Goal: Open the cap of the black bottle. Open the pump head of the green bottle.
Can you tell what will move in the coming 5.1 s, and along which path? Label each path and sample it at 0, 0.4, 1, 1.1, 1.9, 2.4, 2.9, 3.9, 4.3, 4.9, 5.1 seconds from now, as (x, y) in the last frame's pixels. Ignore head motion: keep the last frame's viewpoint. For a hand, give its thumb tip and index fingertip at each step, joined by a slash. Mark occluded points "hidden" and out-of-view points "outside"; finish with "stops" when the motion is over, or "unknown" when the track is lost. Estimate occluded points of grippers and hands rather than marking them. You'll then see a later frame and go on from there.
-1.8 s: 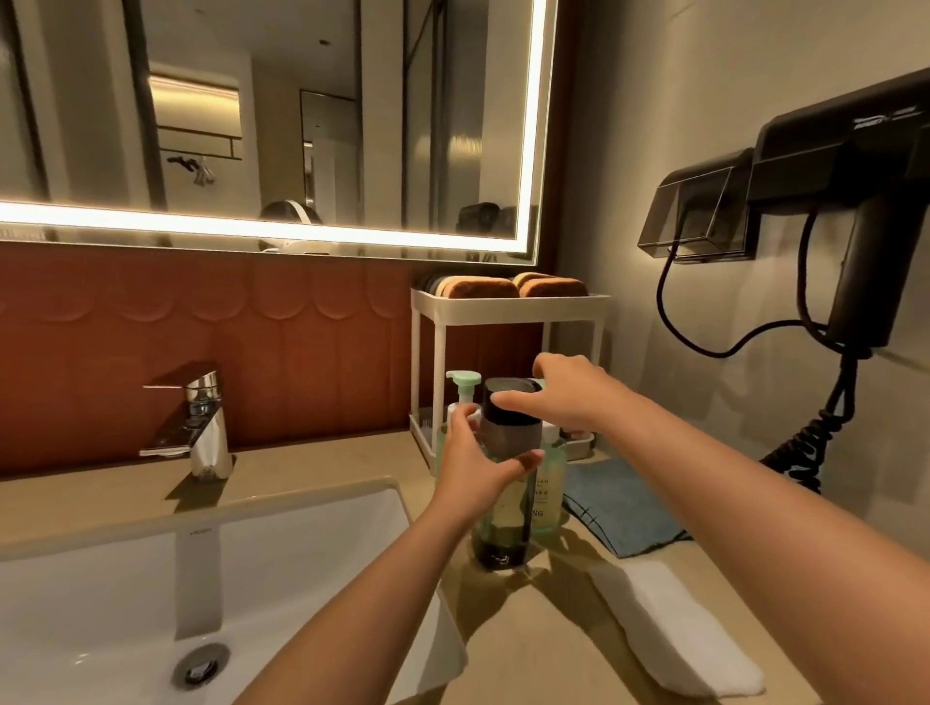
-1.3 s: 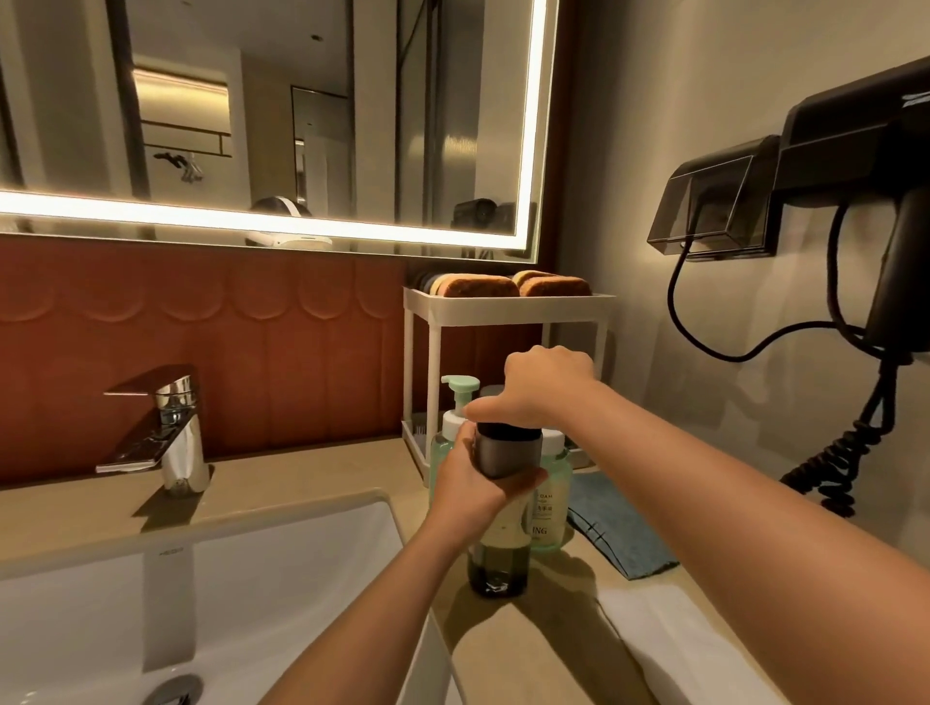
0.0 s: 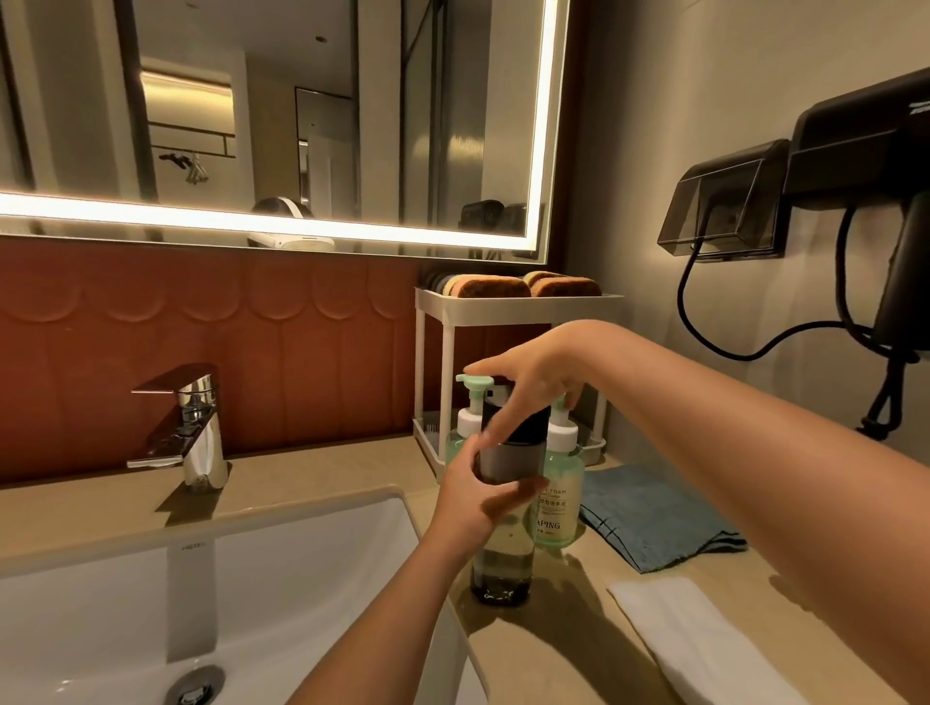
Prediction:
dark translucent bottle: (506, 526) (506, 527) (506, 527) (506, 527) (507, 506) (494, 496) (483, 484) (482, 470) stops
black bottle cap: (519, 423) (521, 424) (521, 422) (524, 418) (604, 380) (644, 497) (665, 532) stops
small green soap bottle: (558, 500) (558, 500) (558, 500) (558, 500) (558, 500) (558, 500) (558, 500) (549, 549) (552, 602) (550, 625) (552, 623)
green and white pump head: (561, 423) (561, 423) (561, 423) (561, 423) (561, 423) (561, 423) (561, 423) (564, 449) (568, 486) (567, 502) (570, 506)
left hand: (546, 472)/(512, 431) (545, 477)/(513, 430) (545, 476)/(513, 431) (545, 478)/(513, 432) (551, 475)/(508, 426) (535, 460)/(487, 418) (519, 449)/(476, 412) (507, 438)/(447, 411) (577, 564)/(512, 478) (592, 612)/(557, 519) (587, 608)/(562, 527)
right hand: (476, 433)/(466, 374) (465, 422)/(497, 391) (465, 423)/(493, 387) (476, 430)/(491, 393) (560, 403)/(565, 345) (611, 501)/(642, 458) (587, 492)/(616, 442) (535, 480)/(539, 437) (536, 526)/(535, 472) (502, 531)/(517, 494) (511, 543)/(515, 510)

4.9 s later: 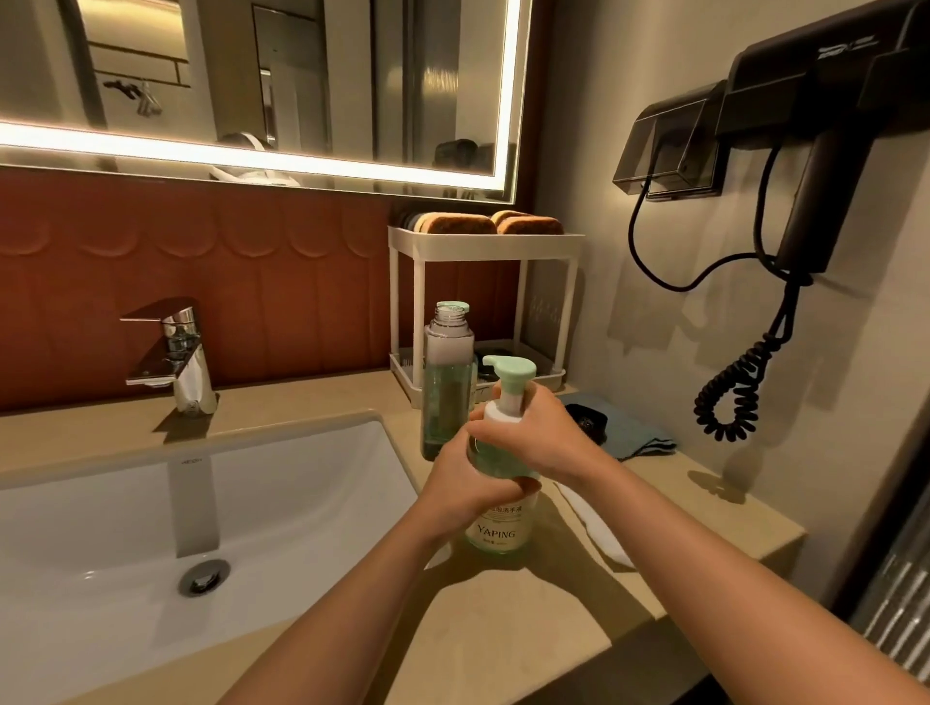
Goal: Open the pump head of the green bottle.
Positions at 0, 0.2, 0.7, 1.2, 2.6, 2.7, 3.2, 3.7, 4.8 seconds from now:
small green soap bottle: (501, 501) (503, 499) (502, 510) (507, 507) (505, 511) (506, 511) (505, 510) (506, 494) (513, 473)
green and white pump head: (509, 391) (509, 392) (509, 402) (513, 397) (517, 398) (517, 399) (517, 399) (536, 370) (648, 334)
left hand: (533, 486)/(510, 421) (530, 484)/(512, 425) (537, 488)/(520, 427) (539, 492)/(517, 436) (536, 493)/(520, 433) (537, 492)/(519, 431) (534, 490)/(521, 435) (547, 495)/(513, 433) (552, 465)/(506, 412)
right hand: (460, 425)/(476, 399) (468, 434)/(472, 410) (492, 442)/(484, 398) (471, 428)/(496, 385) (481, 431)/(509, 394) (493, 430)/(501, 388) (464, 436)/(508, 384) (511, 413)/(512, 358) (621, 347)/(624, 320)

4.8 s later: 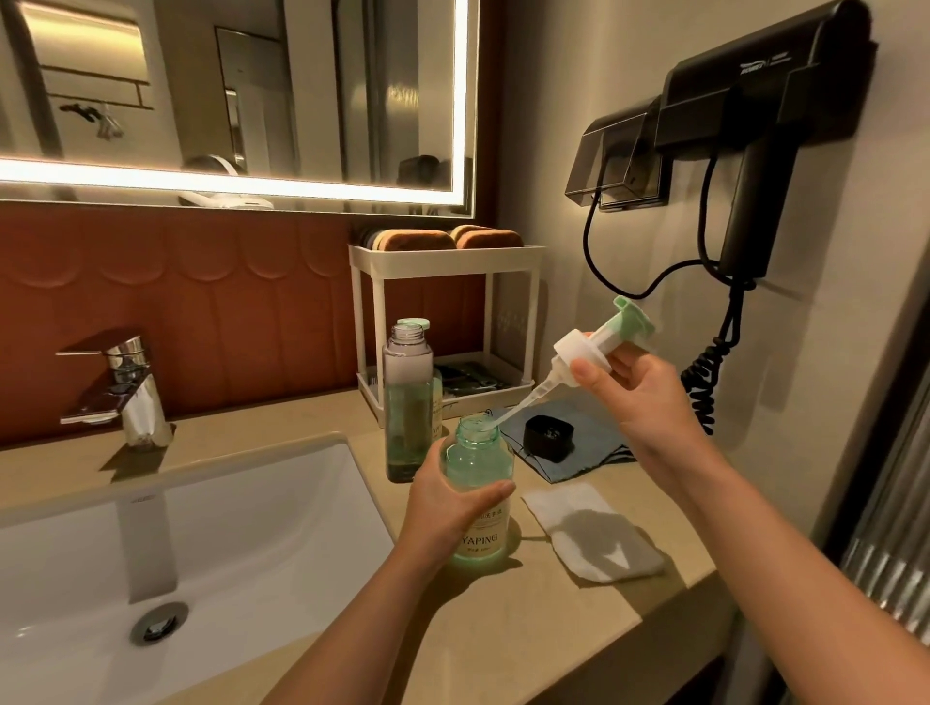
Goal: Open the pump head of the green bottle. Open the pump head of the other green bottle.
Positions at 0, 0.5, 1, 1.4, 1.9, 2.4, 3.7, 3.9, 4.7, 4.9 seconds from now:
small green soap bottle: (477, 491) (479, 466) (480, 436) (481, 424) (487, 415) (467, 411) stops
green and white pump head: (586, 349) (629, 344) (590, 374) (569, 412) (571, 421) stops
small green soap bottle: (436, 407) (436, 407) (436, 407) (436, 407) (436, 407) hidden (348, 383) (325, 375) (415, 543) (431, 543)
green and white pump head: (414, 324) (414, 324) (414, 324) (414, 324) (414, 324) (414, 324) (358, 322) (333, 306) (423, 433) (437, 436)
left hand: (512, 482)/(467, 430) (512, 451)/(466, 412) (504, 424)/(463, 393) (507, 418)/(466, 387) (511, 406)/(464, 385) (493, 398)/(478, 384) (337, 369)/(319, 351) (341, 364)/(318, 336) (450, 515)/(431, 453) (482, 514)/(440, 444)
right hand: (569, 360)/(572, 333) (618, 341)/(631, 331) (575, 380)/(587, 384) (556, 415)/(575, 425) (542, 385)/(551, 375) (480, 338)/(482, 335) (335, 303)/(342, 298) (309, 283)/(318, 277) (387, 392)/(390, 375) (401, 396)/(405, 373)

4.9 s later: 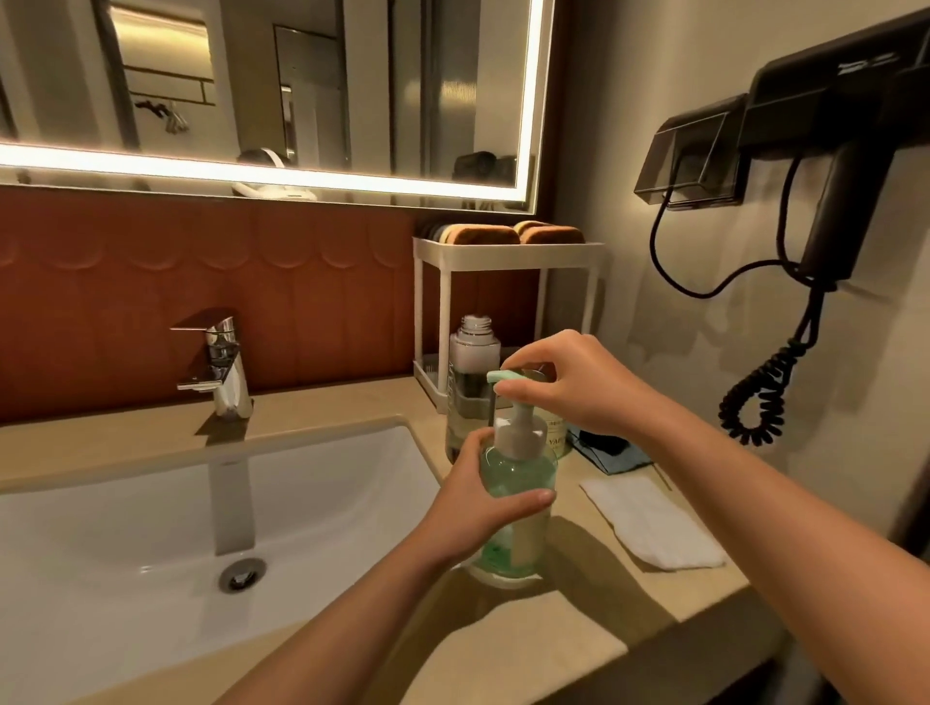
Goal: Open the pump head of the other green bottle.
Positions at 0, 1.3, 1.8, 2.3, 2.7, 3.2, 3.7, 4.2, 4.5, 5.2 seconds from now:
green and white pump head: (519, 417) (520, 407) (522, 417) (527, 413) (529, 410) (530, 410) (528, 410) (530, 409) (529, 408) (570, 372)
left hand: (560, 492)/(512, 427) (545, 489)/(526, 437) (554, 499)/(533, 448) (549, 496)/(539, 444) (552, 495)/(536, 443) (554, 495)/(538, 439) (557, 496)/(537, 441) (556, 493)/(535, 443) (553, 493)/(535, 442) (574, 494)/(531, 437)
right hand: (489, 378)/(489, 358) (493, 437)/(492, 435) (535, 432)/(513, 411) (505, 439)/(507, 407) (483, 437)/(524, 384) (492, 454)/(518, 385) (499, 453)/(511, 391) (494, 449)/(511, 398) (490, 442)/(524, 392) (553, 402)/(549, 362)

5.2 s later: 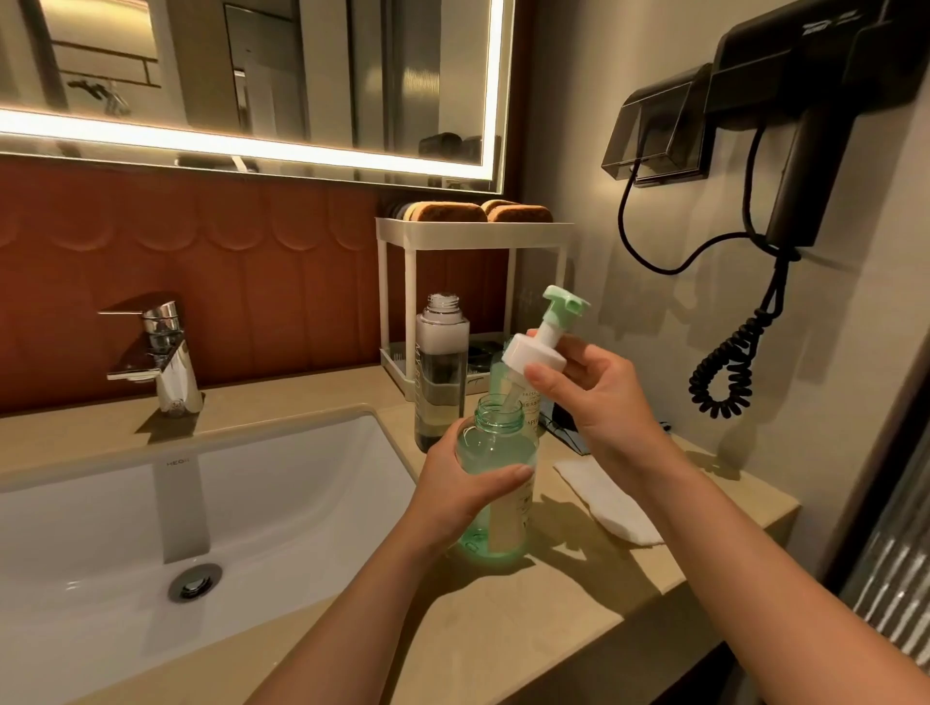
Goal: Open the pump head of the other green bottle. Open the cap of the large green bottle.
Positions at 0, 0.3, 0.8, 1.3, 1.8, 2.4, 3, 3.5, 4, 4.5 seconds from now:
small green soap bottle: (496, 481) (495, 478) (490, 473) (485, 467) (484, 461) (477, 425) (465, 412) (462, 407) (454, 403) (454, 403)
green and white pump head: (542, 342) (560, 336) (594, 342) (633, 349) (666, 355) (601, 364) (545, 436) (546, 437) (542, 449) (542, 449)
left hand: (549, 472)/(502, 416) (532, 466)/(490, 411) (536, 461)/(479, 407) (522, 450)/(463, 402) (516, 446)/(460, 397) (499, 412)/(438, 380) (493, 402)/(432, 373) (488, 399)/(432, 372) (464, 419)/(410, 389) (319, 544)/(318, 519)
right hand: (525, 374)/(520, 334) (545, 363)/(541, 328) (601, 352)/(590, 327) (626, 348)/(619, 337) (657, 346)/(656, 348) (574, 375)/(573, 358) (547, 451)/(530, 422) (542, 451)/(532, 413) (511, 419)/(503, 400) (402, 479)/(396, 474)

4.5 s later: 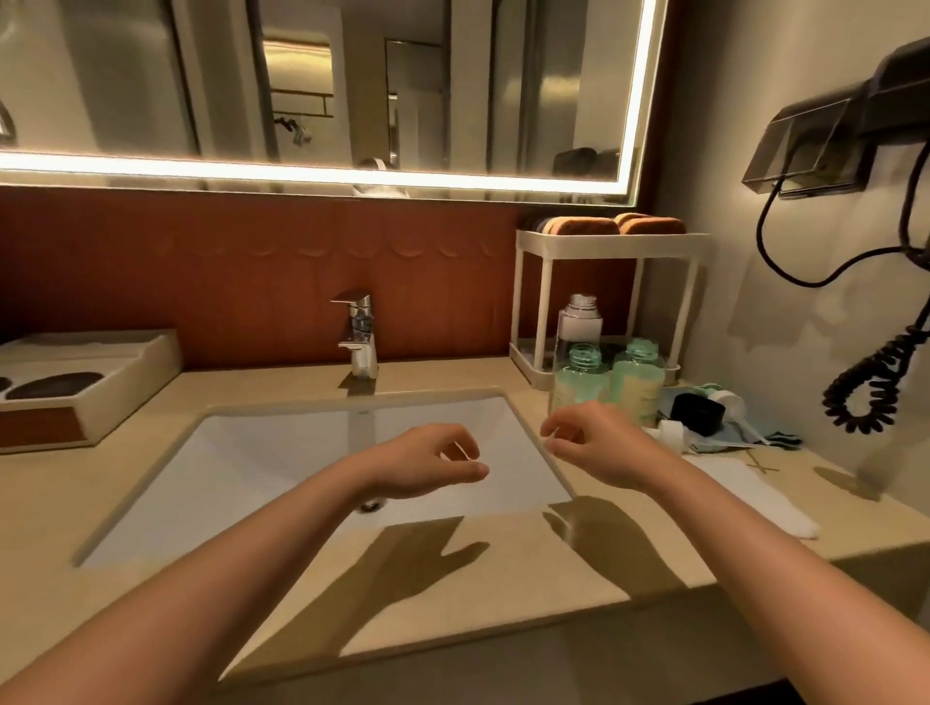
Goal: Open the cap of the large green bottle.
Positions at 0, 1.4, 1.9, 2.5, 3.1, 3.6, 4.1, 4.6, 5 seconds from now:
left hand: (488, 465)/(483, 452) outside outside outside outside outside outside outside outside
right hand: (543, 435)/(536, 432) outside outside outside outside outside outside outside outside

